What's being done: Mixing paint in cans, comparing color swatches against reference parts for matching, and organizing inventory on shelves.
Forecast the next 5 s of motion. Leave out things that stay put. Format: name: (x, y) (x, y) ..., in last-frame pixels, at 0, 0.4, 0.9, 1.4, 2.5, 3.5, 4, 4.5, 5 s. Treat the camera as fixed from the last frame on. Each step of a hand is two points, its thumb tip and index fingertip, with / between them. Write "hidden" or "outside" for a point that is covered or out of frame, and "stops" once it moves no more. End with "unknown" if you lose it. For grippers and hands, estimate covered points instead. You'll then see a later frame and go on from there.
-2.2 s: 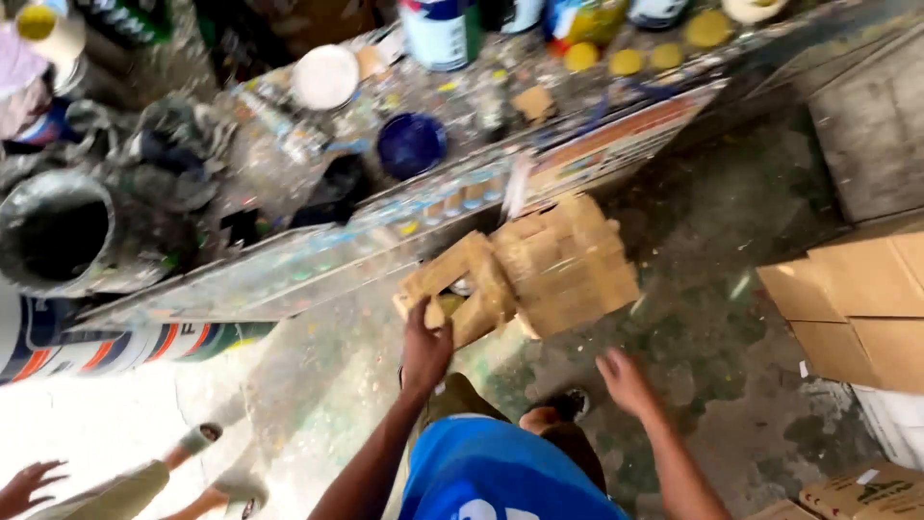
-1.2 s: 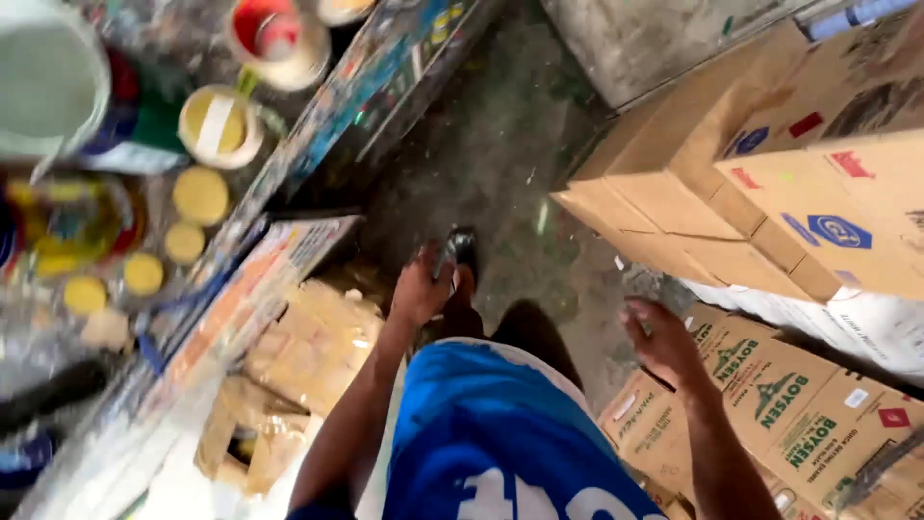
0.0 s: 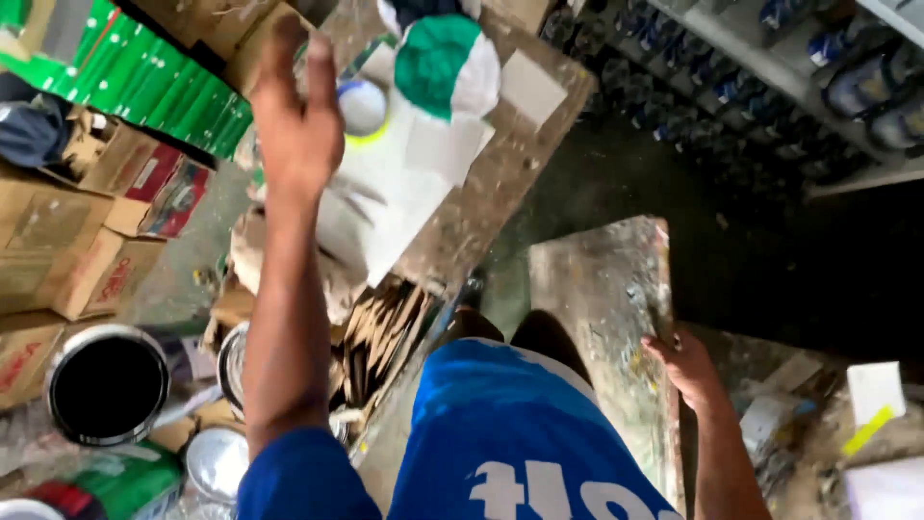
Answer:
paint-stained wooden swing gate: (609, 339) (694, 298) hidden hidden hidden hidden hidden hidden hidden
left hand: (317, 44)/(293, 15) outside outside outside (16, 125)/outside outside unknown
right hand: (643, 337)/(644, 338) (725, 271)/(751, 284) outside outside outside outside unknown

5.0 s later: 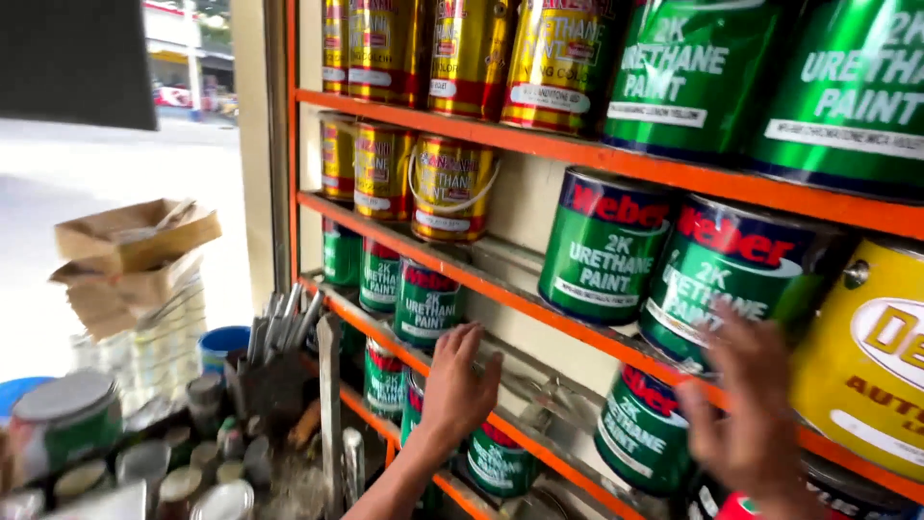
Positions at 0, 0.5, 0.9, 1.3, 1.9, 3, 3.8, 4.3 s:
left hand: (499, 360)/(483, 332) (493, 291)/(494, 294) (488, 297)/(488, 283) (492, 309)/(493, 282) (493, 311)/(494, 285) (501, 315)/(496, 289) (500, 317)/(498, 287) (493, 323)/(495, 287)
right hand: (688, 385)/(702, 329) (715, 202)/(758, 181) unknown

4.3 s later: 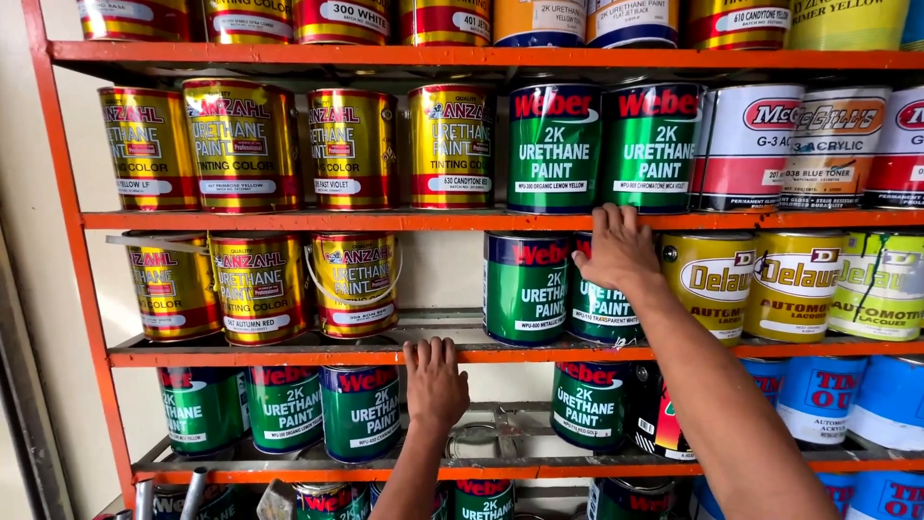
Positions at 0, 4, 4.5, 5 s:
gold Anzahl violet tinting paint can: (351, 149) (351, 149) (351, 149) (345, 191)
left hand: (463, 375)/(448, 343) (394, 439)/(353, 413) (481, 377)/(461, 352) (379, 206)/(316, 187)

